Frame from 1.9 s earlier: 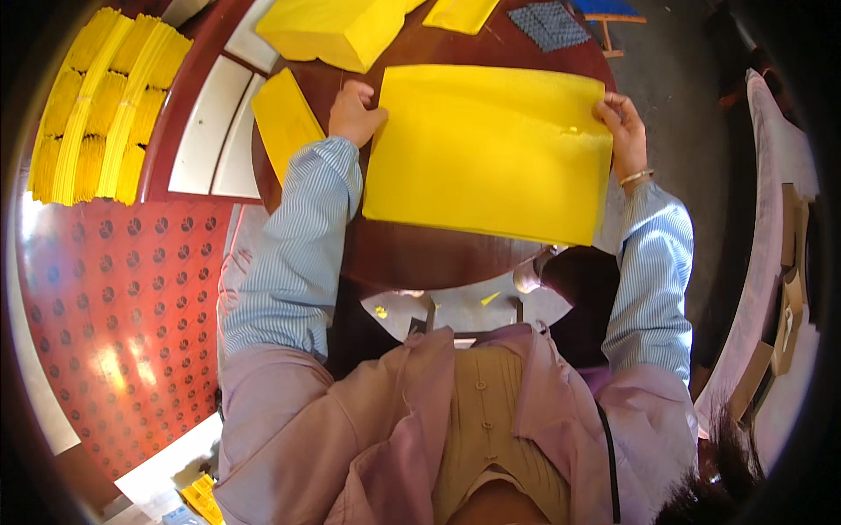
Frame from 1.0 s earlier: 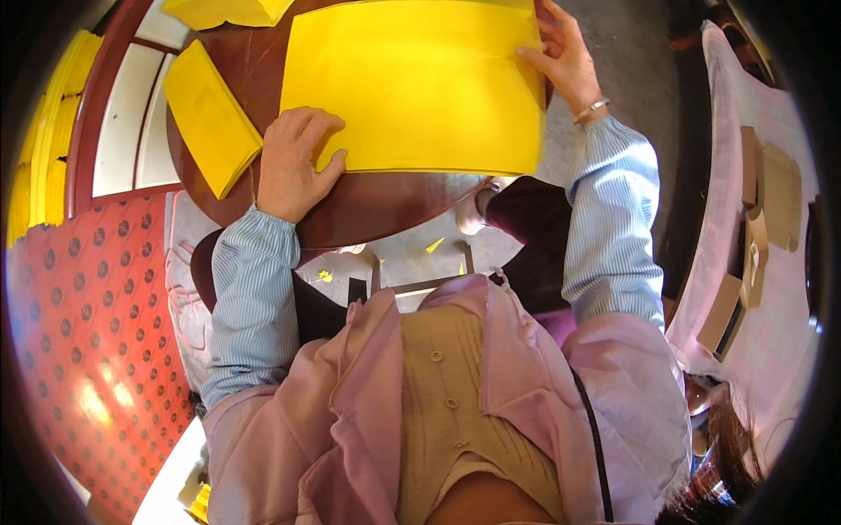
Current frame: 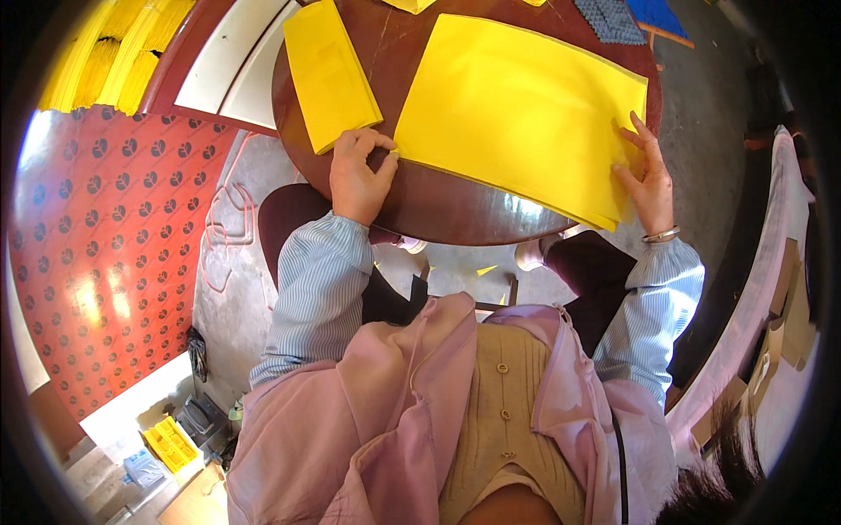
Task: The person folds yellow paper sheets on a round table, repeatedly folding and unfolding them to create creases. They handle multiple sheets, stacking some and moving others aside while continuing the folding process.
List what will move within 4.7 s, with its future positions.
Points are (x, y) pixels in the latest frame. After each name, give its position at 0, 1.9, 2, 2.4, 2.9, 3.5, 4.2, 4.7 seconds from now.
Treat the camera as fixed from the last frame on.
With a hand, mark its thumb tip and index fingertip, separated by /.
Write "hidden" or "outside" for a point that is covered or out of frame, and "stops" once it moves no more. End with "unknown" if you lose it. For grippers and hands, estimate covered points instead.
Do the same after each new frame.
left hand: (392, 156)/(387, 146) (393, 149)/(384, 147) (390, 149)/(383, 147) (371, 147)/(366, 146) (367, 146)/(360, 144) (513, 196)/(539, 175) (538, 220)/(558, 202) (566, 240)/(592, 221)
right hand: (619, 164)/(629, 119) (620, 161)/(633, 121) (621, 160)/(635, 120) (617, 159)/(638, 116) (615, 165)/(632, 118) (617, 164)/(637, 124) (625, 195)/(619, 183) (625, 204)/(612, 195)

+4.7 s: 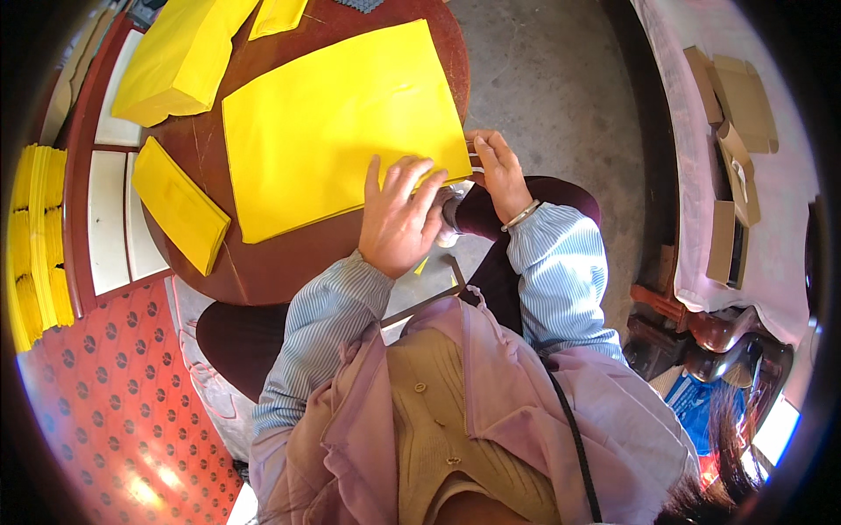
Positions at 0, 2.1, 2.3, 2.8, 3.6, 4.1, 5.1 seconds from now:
thin stack of flat yellow paper sheets: (344, 129) (333, 120) (336, 121) (334, 121) (323, 118) stops
left hand: (435, 211)/(445, 179) (387, 202)/(390, 194) (383, 198)/(388, 192) (370, 170)/(366, 158) (381, 172)/(371, 159) (319, 157)/(309, 143) (283, 156)/(270, 149)
right hand: (478, 137)/(463, 137) (462, 75)/(448, 74) (464, 74)/(449, 73) (449, 37)/(440, 24) outside (369, 80)/(352, 65) (365, 94)/(346, 77)

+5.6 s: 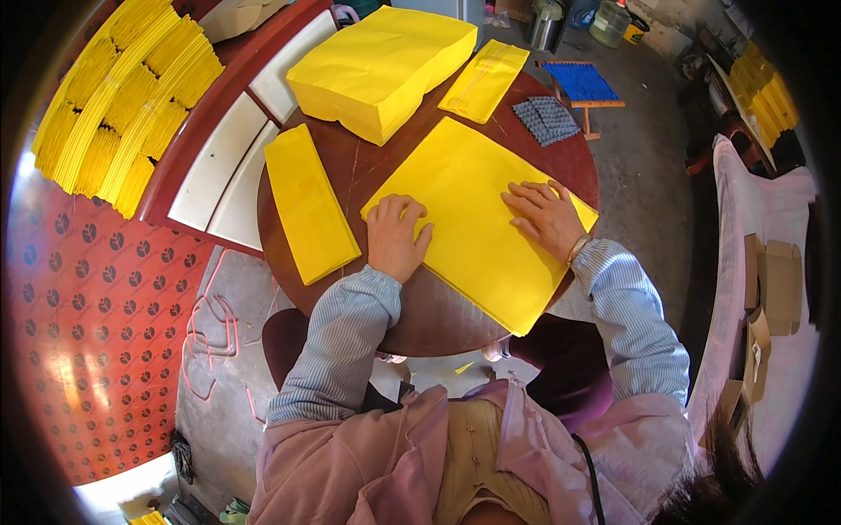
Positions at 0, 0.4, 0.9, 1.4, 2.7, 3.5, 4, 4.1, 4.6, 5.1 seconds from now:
thin stack of flat yellow paper sheets: (477, 219) (475, 220) (491, 230) (492, 232) (491, 232) (480, 218) (479, 217) (480, 218) (490, 223) (484, 220)
left hand: (426, 227)/(421, 213) (499, 284)/(506, 274) (496, 287)/(505, 281) (478, 293)/(495, 291) (484, 295)/(500, 297) (488, 300)/(503, 298) (495, 317)/(506, 305) (496, 315)/(507, 304) (486, 295)/(507, 288) (481, 290)/(502, 277)
right hand: (514, 220)/(506, 196) (513, 214)/(505, 192) (543, 255)/(542, 245) (541, 330)/(527, 312) (539, 330)/(527, 315) (558, 229)/(557, 222) (545, 122)/(552, 117) (543, 120)/(552, 114) (535, 316)/(533, 304) (525, 317)/(524, 303)

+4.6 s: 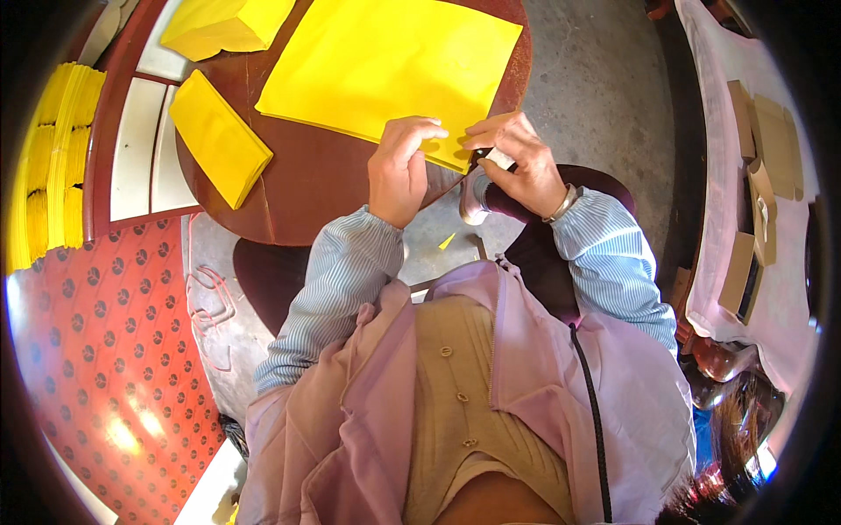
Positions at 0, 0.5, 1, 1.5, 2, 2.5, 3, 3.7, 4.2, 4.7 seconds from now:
left hand: (415, 147)/(436, 132) (411, 144)/(430, 123) (428, 149)/(440, 138) (437, 140)/(437, 132) (436, 138)/(436, 131) (437, 145)/(436, 135) (439, 140)/(436, 133) (441, 143)/(437, 135) (438, 148)/(437, 137) (442, 140)/(439, 133)
right hand: (484, 157)/(474, 141) (475, 161)/(467, 146) (471, 148)/(470, 135) stops

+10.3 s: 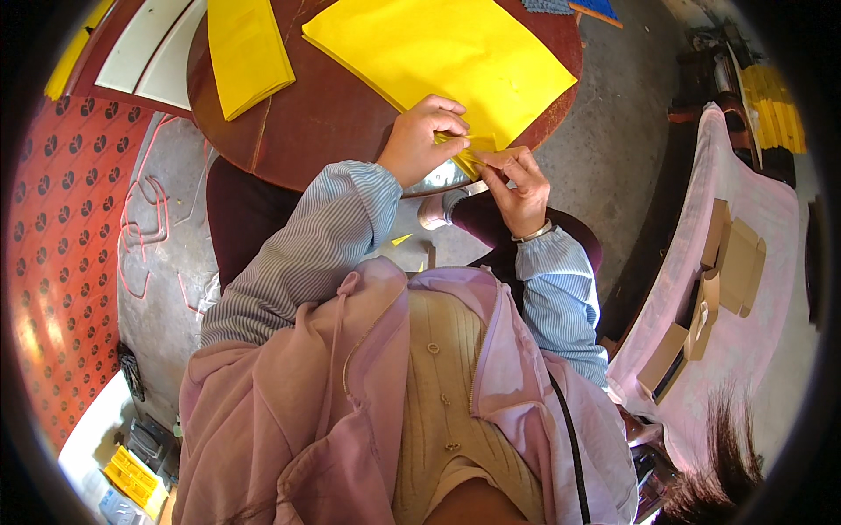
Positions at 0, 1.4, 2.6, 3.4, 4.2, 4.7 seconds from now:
left hand: (463, 143)/(462, 134) (452, 150)/(461, 136) (461, 145)/(459, 135) (458, 147)/(459, 136) (461, 151)/(457, 138) (457, 163)/(459, 151)
right hand: (482, 168)/(484, 155) (483, 161)/(487, 155) (479, 168)/(482, 153) (478, 164)/(485, 156) (533, 116)/(531, 113) (537, 4)/(548, 9)

